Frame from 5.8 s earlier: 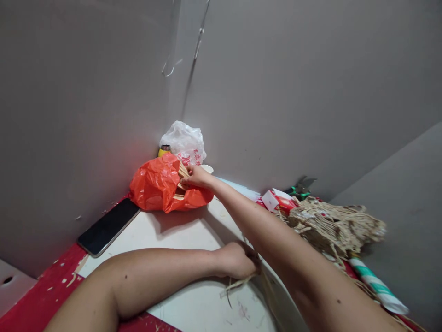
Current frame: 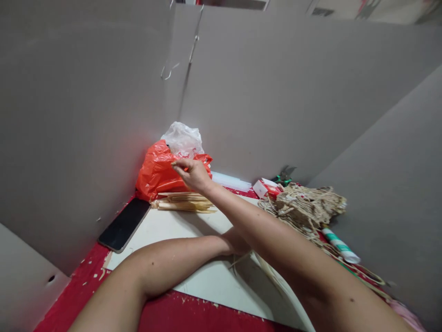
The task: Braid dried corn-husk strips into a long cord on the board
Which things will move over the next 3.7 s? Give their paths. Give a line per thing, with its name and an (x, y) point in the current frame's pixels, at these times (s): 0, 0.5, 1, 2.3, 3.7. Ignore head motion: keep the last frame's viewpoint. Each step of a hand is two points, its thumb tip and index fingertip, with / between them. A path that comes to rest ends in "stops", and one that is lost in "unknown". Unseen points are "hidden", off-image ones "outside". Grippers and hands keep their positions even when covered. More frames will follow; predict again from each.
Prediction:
braided corn-husk cord: hidden hidden (243, 210) (262, 219) (261, 218)
long corn-husk strip: (176, 163) (184, 218) (267, 269) (266, 297) (265, 292)
right hand: (175, 167)/(171, 167) (181, 183)/(175, 181) (264, 227)/(265, 229) (272, 252)/(276, 250) (265, 259)/(269, 260)

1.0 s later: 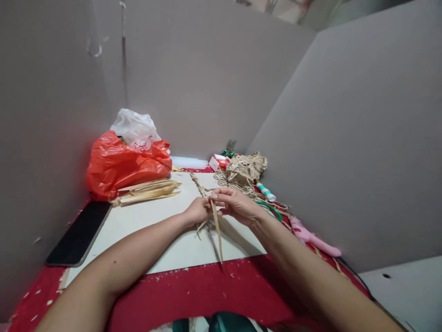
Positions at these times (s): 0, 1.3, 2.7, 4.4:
braided corn-husk cord: (199, 187) (214, 190) (213, 190) (209, 188)
long corn-husk strip: (218, 229) (221, 250) (221, 246) (234, 233)
right hand: (212, 196)/(214, 198) (222, 214)/(225, 212) (218, 222)/(221, 221) (319, 182)/(317, 184)

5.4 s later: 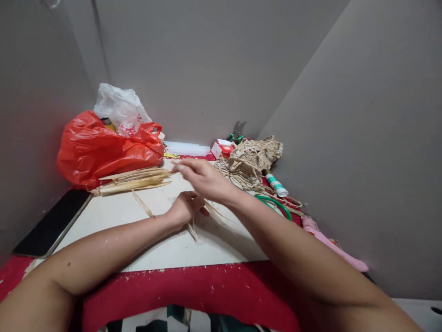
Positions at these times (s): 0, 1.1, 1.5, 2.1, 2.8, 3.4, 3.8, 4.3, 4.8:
long corn-husk strip: hidden (211, 222) (214, 226) (223, 216) (208, 222) (206, 227) (173, 233) (175, 234) (185, 237)
right hand: (186, 168)/(182, 177) (216, 198)/(217, 202) (215, 199)/(218, 204) (228, 193)/(230, 196) (213, 198)/(215, 203) (206, 199)/(214, 195) (211, 197)/(209, 192) (206, 195)/(214, 207) (206, 201)/(212, 208)

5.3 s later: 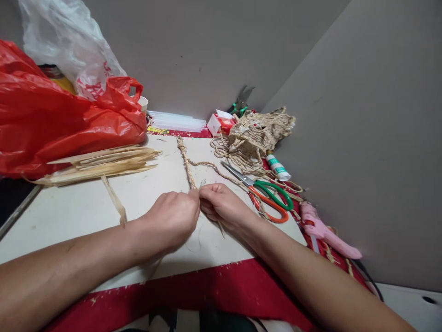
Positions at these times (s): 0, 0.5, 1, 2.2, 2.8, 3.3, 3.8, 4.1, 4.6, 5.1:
left hand: (192, 206)/(190, 208) (196, 224)/(197, 220) (198, 193)/(200, 199) (197, 193)/(195, 199) (198, 193)/(193, 201) (198, 193)/(195, 201) (200, 192)/(195, 201) (201, 189)/(200, 198) (203, 190)/(197, 201) (195, 200)/(198, 209)
right hand: (197, 196)/(212, 204) (194, 193)/(196, 204) (199, 190)/(203, 201) (199, 196)/(206, 208) (203, 192)/(210, 203) (199, 201)/(205, 210) (198, 206)/(198, 205) (197, 240)/(211, 250) (195, 190)/(203, 207) (193, 192)/(201, 206)

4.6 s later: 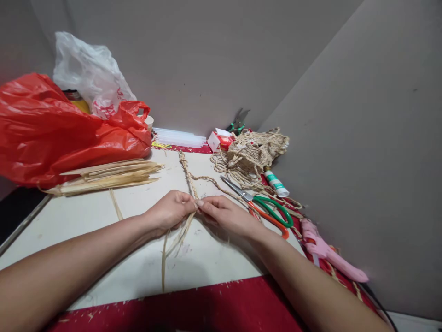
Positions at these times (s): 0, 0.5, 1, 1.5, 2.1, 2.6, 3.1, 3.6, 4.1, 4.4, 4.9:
thin corn-husk strip: (116, 205) (116, 205) (116, 205) (116, 205) (116, 205) (116, 205) (91, 248) (165, 211) (134, 214) (128, 220) (129, 219)
left hand: (203, 204)/(197, 215) (195, 214)/(199, 223) (199, 222)/(202, 223) (198, 209)/(193, 220) (179, 197)/(169, 203) (154, 172)/(146, 181) (101, 210)/(103, 214) (177, 215)/(171, 219) (193, 210)/(188, 213) (198, 211)/(192, 207) (192, 210)/(194, 211)

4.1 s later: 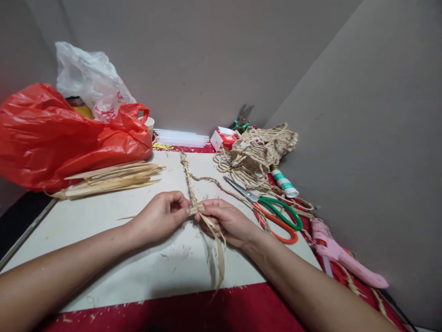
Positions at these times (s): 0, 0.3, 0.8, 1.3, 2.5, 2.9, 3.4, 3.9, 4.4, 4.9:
right hand: (196, 210)/(198, 219) (196, 210)/(199, 220) (196, 210)/(200, 221) (195, 211)/(201, 221) (195, 216)/(201, 226) (198, 215)/(203, 227) (190, 221)/(196, 236) (193, 227)/(195, 229) (201, 207)/(198, 211) (190, 209)/(197, 224)

